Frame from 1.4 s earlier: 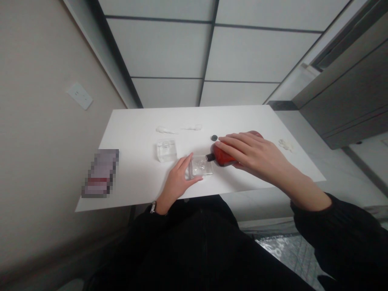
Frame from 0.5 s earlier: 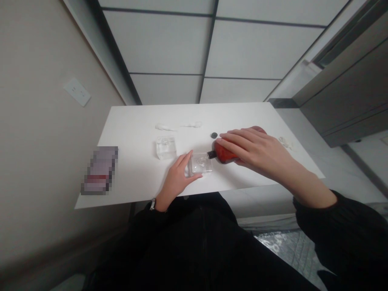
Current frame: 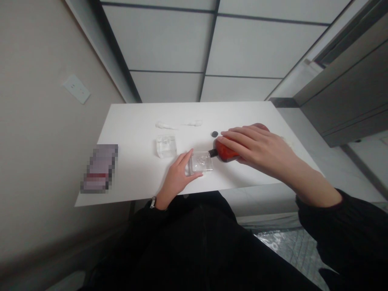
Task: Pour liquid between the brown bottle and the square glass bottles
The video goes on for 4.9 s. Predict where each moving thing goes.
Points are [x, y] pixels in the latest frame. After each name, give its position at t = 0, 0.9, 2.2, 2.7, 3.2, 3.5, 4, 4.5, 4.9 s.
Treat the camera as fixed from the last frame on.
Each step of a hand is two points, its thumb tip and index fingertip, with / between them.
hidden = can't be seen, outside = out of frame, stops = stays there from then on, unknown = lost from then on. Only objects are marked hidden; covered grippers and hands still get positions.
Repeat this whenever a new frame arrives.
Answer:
brown bottle: [236, 145] [236, 144] [236, 143] [232, 142] [230, 143] stops
right hand: [237, 147]/[217, 140] [238, 146]/[217, 139] [238, 143]/[214, 139] [233, 144]/[210, 141] [230, 144]/[209, 142] stops

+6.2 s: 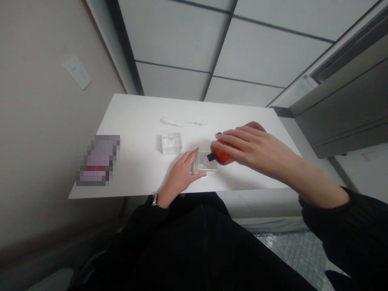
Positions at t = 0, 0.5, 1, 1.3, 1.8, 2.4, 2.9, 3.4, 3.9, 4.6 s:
brown bottle: [234, 146] [235, 146] [238, 150] [252, 157] [252, 159] [248, 160] [248, 161] [242, 162] [226, 148] [225, 135]
black bottle cap: [218, 134] [218, 134] [218, 134] [218, 134] [218, 134] [218, 134] [218, 134] [218, 134] [218, 134] [237, 122]
square glass bottle: [207, 162] [206, 162] [205, 162] [207, 163] [205, 154] [197, 139] stops
square glass bottle: [172, 144] [172, 144] [172, 144] [172, 144] [172, 144] [172, 144] [172, 143] [178, 139] [181, 137] [183, 136]
left hand: [205, 173]/[200, 148] [205, 173]/[200, 149] [205, 175]/[198, 145] [205, 176]/[202, 145] [202, 160]/[214, 135] [196, 145]/[203, 119] [171, 151]/[177, 116] [178, 145]/[184, 116] [187, 146]/[192, 120] [187, 147]/[190, 113]
right hand: [234, 148]/[213, 145] [233, 149]/[212, 145] [232, 160]/[229, 137] [241, 163]/[257, 142] [241, 166]/[253, 146] [239, 166]/[248, 148] [238, 166]/[248, 150] [232, 168]/[241, 151] [224, 163]/[228, 135] [234, 127]/[232, 123]

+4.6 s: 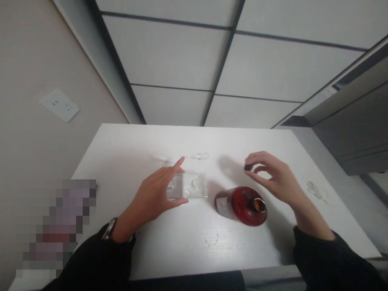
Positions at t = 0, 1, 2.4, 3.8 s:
black bottle cap: [249, 167] [254, 195] [250, 174] [250, 176]
clear plastic pump top: [161, 158] [161, 158] [161, 158] [145, 162]
left hand: [182, 196]/[184, 158] [184, 195]/[182, 153] [185, 197]/[181, 154] [145, 166]/[145, 157]
right hand: [244, 173]/[241, 168] [245, 200]/[255, 192] [241, 185]/[253, 168] [244, 181]/[245, 171]

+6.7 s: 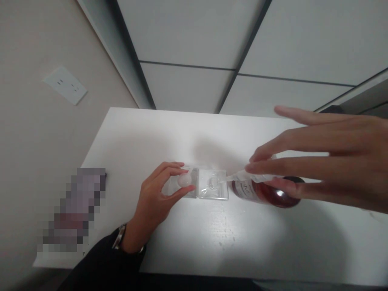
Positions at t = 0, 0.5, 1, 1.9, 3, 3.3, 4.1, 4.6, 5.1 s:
clear plastic pump top: [185, 179] [184, 179] [183, 175] [183, 171] stops
clear plastic pump top: [250, 174] [214, 179] stops
crumpled white tissue: hidden hidden hidden [358, 204] [328, 237] [323, 237] [312, 236] [334, 230] [354, 224]
left hand: [194, 184]/[186, 176] [193, 183]/[186, 175] [191, 181]/[185, 173] [157, 219]/[147, 187] [166, 227]/[163, 202] [156, 227]/[158, 202] [150, 227]/[153, 200] [143, 226]/[148, 201] [152, 224]/[156, 203]
right hand: [273, 192]/[251, 174] [219, 182]/[225, 203] [218, 177]/[226, 191] [349, 208]/[339, 187] [293, 249]/[318, 224] [189, 279]/[190, 230] [274, 252]/[297, 221] [191, 270]/[194, 222] unknown

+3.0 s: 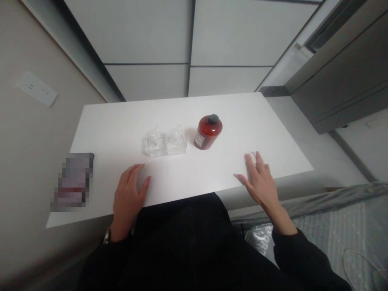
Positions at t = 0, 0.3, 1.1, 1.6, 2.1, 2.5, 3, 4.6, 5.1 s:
crumpled white tissue: [252, 158] [249, 158] [242, 159] [255, 153] [266, 148] [275, 143] [276, 144] [272, 141] [271, 140]
left hand: [149, 177]/[145, 165] [140, 176]/[140, 164] [135, 174]/[136, 163] [130, 175]/[132, 165] [138, 176]/[139, 167] [144, 177]/[144, 168] [146, 172]/[134, 155] [165, 152]/[158, 122] [165, 152]/[157, 123]
right hand: [239, 174]/[248, 154] [172, 206]/[168, 178] [227, 179]/[237, 155] [172, 200]/[170, 172] unknown

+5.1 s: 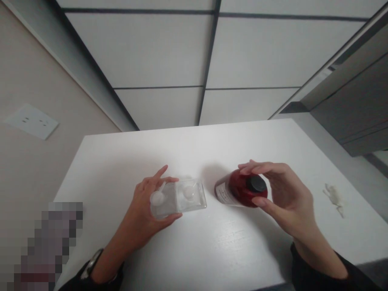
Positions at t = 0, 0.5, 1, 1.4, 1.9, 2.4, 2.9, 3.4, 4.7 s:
brown bottle: [240, 188] [242, 188] [239, 189] [235, 191] [231, 190] [232, 190] [233, 190] [236, 199] [247, 241]
black bottle cap: [256, 184] [258, 183] [257, 188] [253, 188] [249, 183] [250, 185] [249, 186] [256, 198] [272, 258]
square glass bottle: [165, 201] [163, 203] [166, 200] [166, 196] [168, 194] [169, 195] [168, 196] [166, 196] [164, 194]
clear plastic pump top: [158, 198] [155, 202] [159, 197] [160, 194] [163, 191] [164, 192] [162, 193] [160, 193] [158, 192]
right hand: [246, 196]/[250, 175] [253, 189]/[251, 174] [246, 193]/[240, 174] [249, 196]/[236, 177] [247, 191]/[235, 180] [247, 189]/[233, 179] [236, 196]/[239, 180] [249, 208]/[244, 183] outside/[255, 239]

